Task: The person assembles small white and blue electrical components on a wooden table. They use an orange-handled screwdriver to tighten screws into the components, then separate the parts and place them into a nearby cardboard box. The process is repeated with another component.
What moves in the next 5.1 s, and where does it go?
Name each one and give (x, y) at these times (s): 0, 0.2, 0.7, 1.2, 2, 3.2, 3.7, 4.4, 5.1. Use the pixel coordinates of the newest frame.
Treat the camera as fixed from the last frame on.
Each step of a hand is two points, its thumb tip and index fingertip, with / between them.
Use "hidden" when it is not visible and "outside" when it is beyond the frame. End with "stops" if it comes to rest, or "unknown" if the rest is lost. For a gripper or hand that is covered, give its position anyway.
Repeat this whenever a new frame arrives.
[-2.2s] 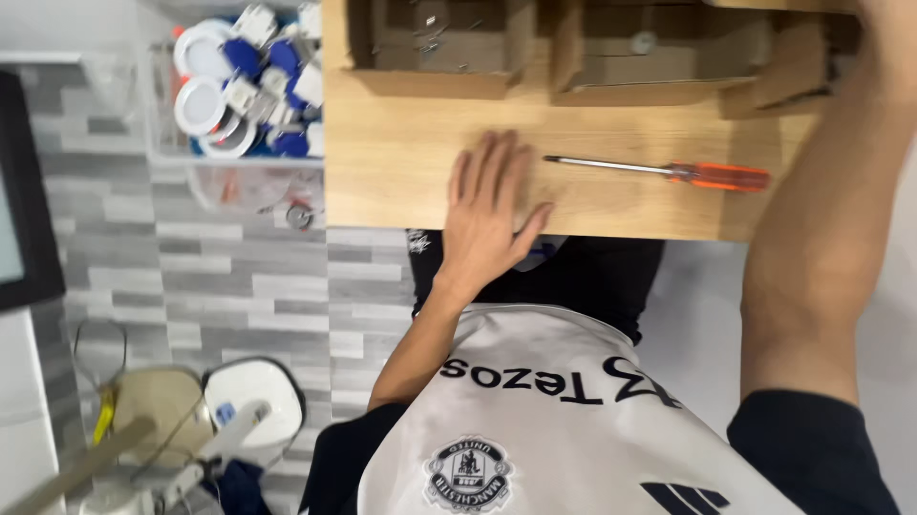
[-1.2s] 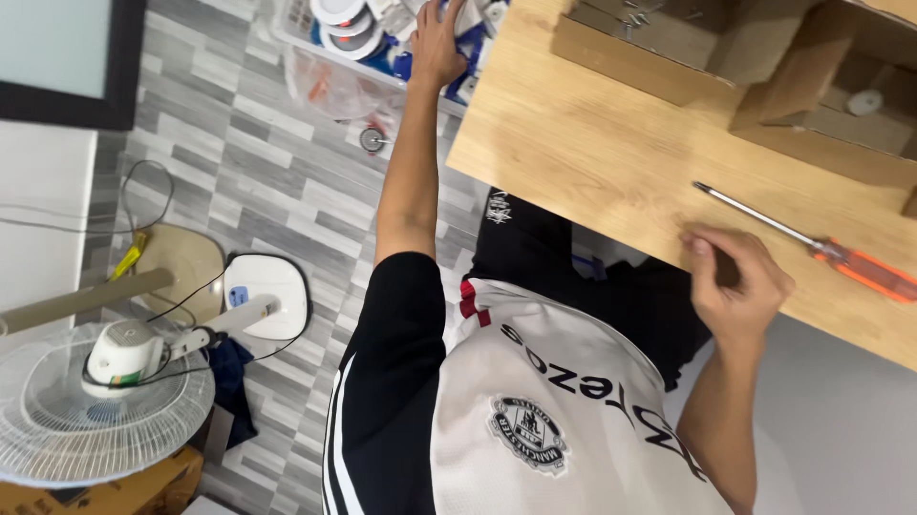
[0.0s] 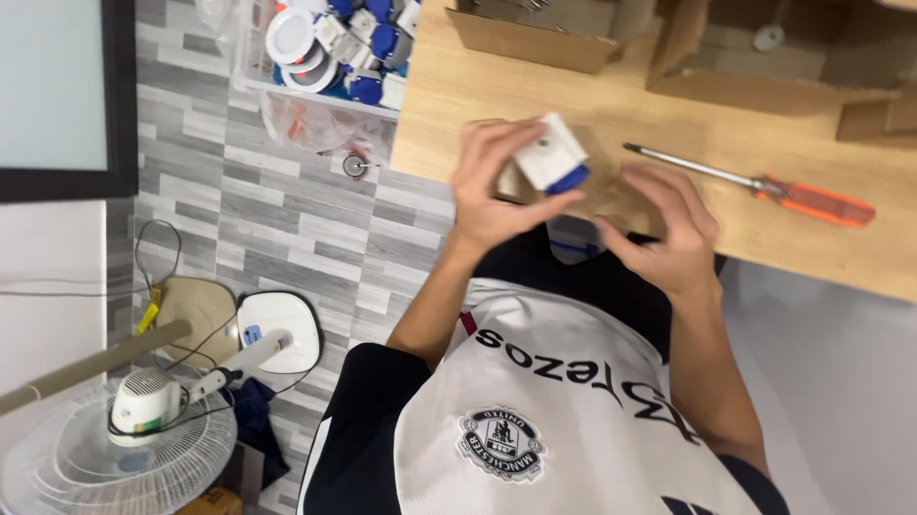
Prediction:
white and blue electrical socket: (552, 156) (615, 184) (652, 197) (660, 197) (658, 196) (660, 195) (653, 197) stops
small white round cap: (543, 142) (609, 171) (642, 184) hidden hidden hidden (653, 178) stops
left hand: (578, 196)/(537, 132) (637, 220)/(613, 151) (644, 190)/(663, 173) (646, 190)/(671, 182) (653, 194)/(663, 190) (664, 186)/(666, 187) (636, 192)/(676, 172) (647, 190)/(667, 190) (665, 212)/(653, 173)
right hand: (597, 205)/(627, 171) (603, 202)/(643, 164) (622, 208)/(661, 173) (626, 205)/(662, 169) (618, 208)/(667, 170) stops

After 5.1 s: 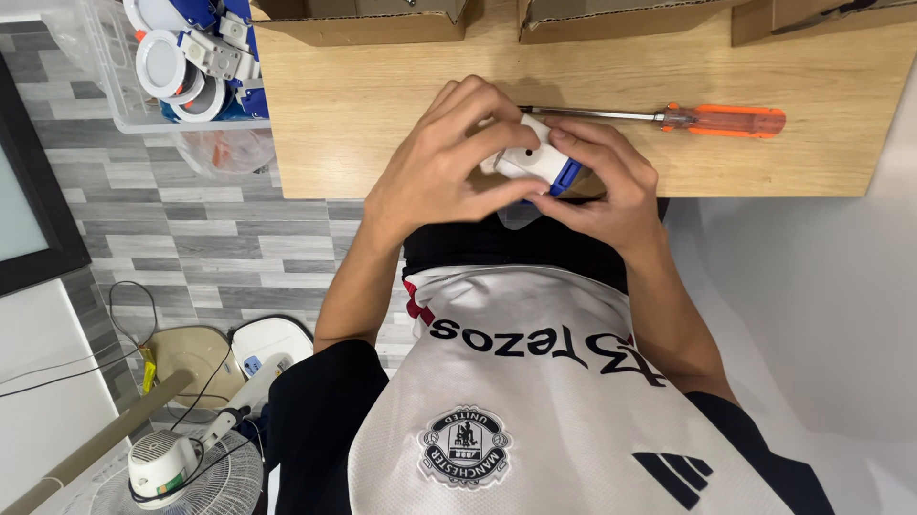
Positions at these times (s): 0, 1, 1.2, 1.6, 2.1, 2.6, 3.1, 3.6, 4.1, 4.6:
orange-handled screwdriver: (653, 117) (653, 117) (653, 117) (653, 117) (653, 117) (682, 127) (723, 204) (703, 199) (693, 206) (689, 205)
small white round cap: (527, 152) (524, 141) (520, 79) hidden hidden hidden hidden hidden hidden hidden
left hand: (552, 185)/(529, 145) (544, 160)/(537, 128) (500, 89)/(519, 92) (578, 4)/outside (550, 140)/(587, 148) (569, 190)/(574, 146) (571, 190)/(561, 132) stops
right hand: (525, 182)/(554, 135) (521, 187)/(557, 134) (519, 188)/(556, 137) (522, 187)/(558, 135) (567, 197)/(601, 135) (714, 142)/(754, 126) (816, 213)/(828, 198) (795, 208)/(806, 194) (760, 217)/(770, 204) (765, 219)/(766, 190)

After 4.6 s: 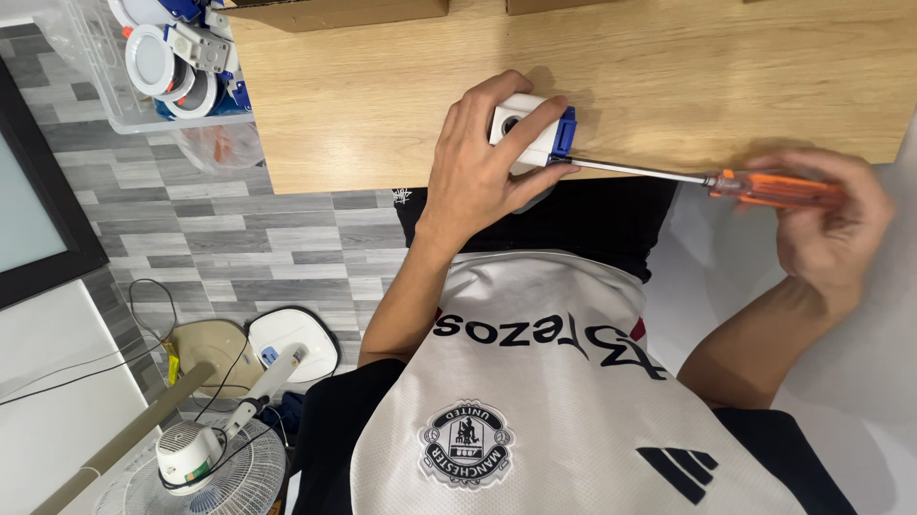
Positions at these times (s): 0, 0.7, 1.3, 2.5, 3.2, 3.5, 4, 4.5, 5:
left hand: (576, 161)/(559, 103) (576, 163)/(557, 102) (574, 160)/(556, 102) (575, 162)/(557, 102) (550, 166)/(556, 105) stops
right hand: (789, 190)/(790, 158) (779, 186)/(767, 157) (782, 194)/(772, 153) (753, 215)/(791, 180) (784, 187)/(777, 171) (767, 197)/(780, 179) (800, 181)/(775, 171) (758, 212)/(808, 169) (767, 208)/(820, 188)

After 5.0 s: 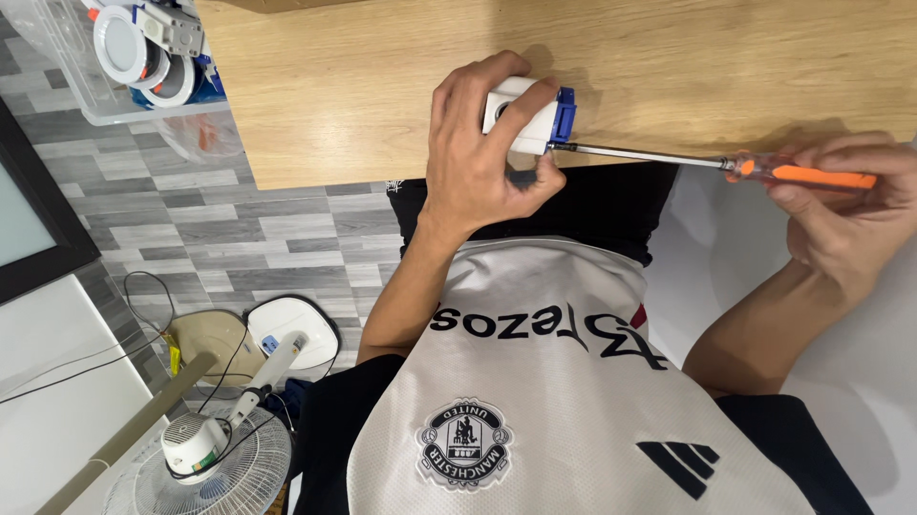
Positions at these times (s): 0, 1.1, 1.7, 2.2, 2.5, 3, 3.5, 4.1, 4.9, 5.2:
orange-handled screwdriver: (721, 164) (721, 175) (725, 170) (727, 167) (743, 167) (793, 134) (790, 134) (775, 127) (740, 161) (729, 158)
small metal screw: (550, 145) (550, 146) (550, 145) (551, 145) (560, 144) (400, 3) hidden hidden hidden hidden
left hand: (550, 148)/(551, 89) (550, 150)/(551, 89) (552, 150)/(551, 89) (554, 149)/(549, 92) (563, 141)/(566, 109) (378, 17)/(373, 12) outside (567, 162)/(539, 79) (552, 143)/(567, 107) (560, 141)/(565, 108)
right hand: (776, 190)/(833, 168) (782, 197)/(805, 183) (777, 192)/(808, 176) (803, 204)/(819, 170) (802, 199)/(822, 184) (850, 169)/(870, 179) (869, 175)/(869, 167) outside/(903, 147) (882, 176)/(863, 163) (863, 173)/(846, 157)

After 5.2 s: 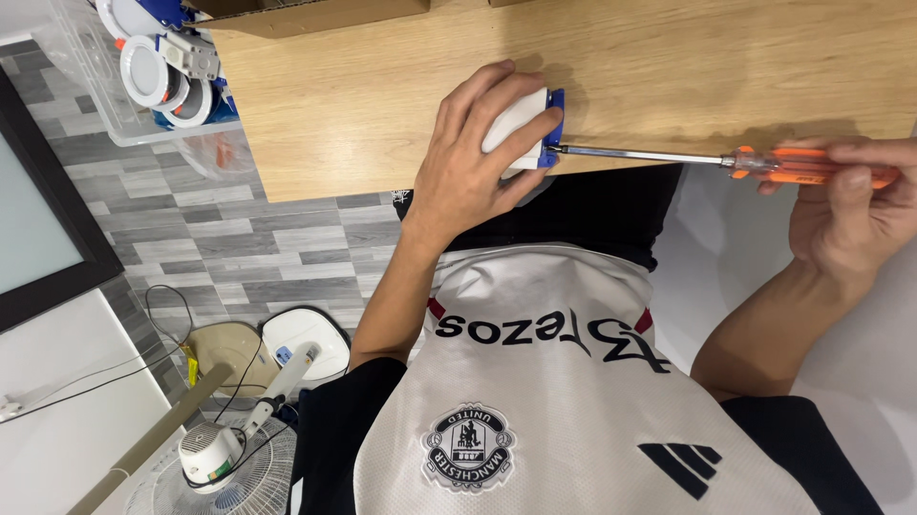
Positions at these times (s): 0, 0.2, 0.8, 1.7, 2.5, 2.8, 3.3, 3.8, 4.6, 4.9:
orange-handled screwdriver: (724, 160) (719, 165) (711, 164) (701, 173) (705, 176) (711, 167) (710, 173) (706, 178) (720, 167) (713, 169)
left hand: (552, 148)/(556, 116) (556, 148)/(557, 116) (560, 150)/(555, 114) (557, 150)/(555, 114) (557, 148)/(555, 115) (557, 150)/(556, 115) (558, 151)/(555, 114) (568, 164)/(557, 114) (544, 152)/(556, 115) (543, 152)/(554, 114)
right hand: (856, 171)/(840, 156) (860, 161)/(817, 150) (769, 190)/(781, 187) (804, 154)/(769, 144) (787, 177)/(786, 156) (757, 186)/(809, 152) (770, 188)/(790, 164) (774, 187)/(781, 160) (781, 185)/(819, 163) (818, 160)/(803, 140)

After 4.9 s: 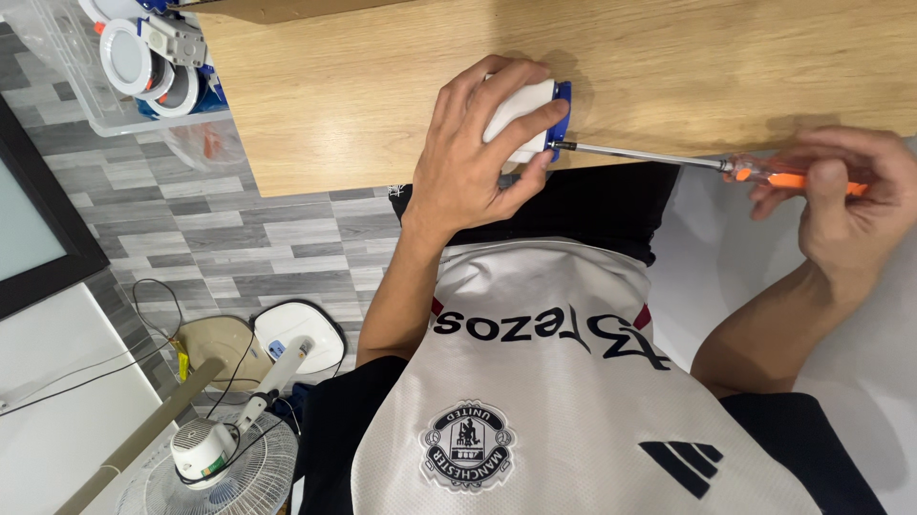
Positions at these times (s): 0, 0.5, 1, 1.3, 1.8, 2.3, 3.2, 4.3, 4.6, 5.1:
orange-handled screwdriver: (719, 164) (716, 166) (722, 164) (732, 164) (740, 168) (783, 119) (743, 155) (716, 148) stops
small metal screw: (553, 145) (551, 145) (551, 146) (555, 140) (397, 26) hidden hidden hidden hidden hidden
left hand: (549, 146)/(561, 107) (541, 145)/(557, 110) (545, 145)/(557, 112) (559, 141)/(559, 114) (386, 36)/(376, 48) (481, 89)/(466, 62) (552, 127)/(541, 114) (531, 130)/(557, 106) stops
right hand: (827, 157)/(811, 136) (832, 169)/(818, 140) (774, 195)/(813, 174) (786, 199)/(828, 181) (807, 198)/(840, 181) (887, 154)/(896, 131) (860, 169)/(862, 154) (786, 174)/(810, 144) (819, 162)/(793, 126) (777, 170)/(815, 151)

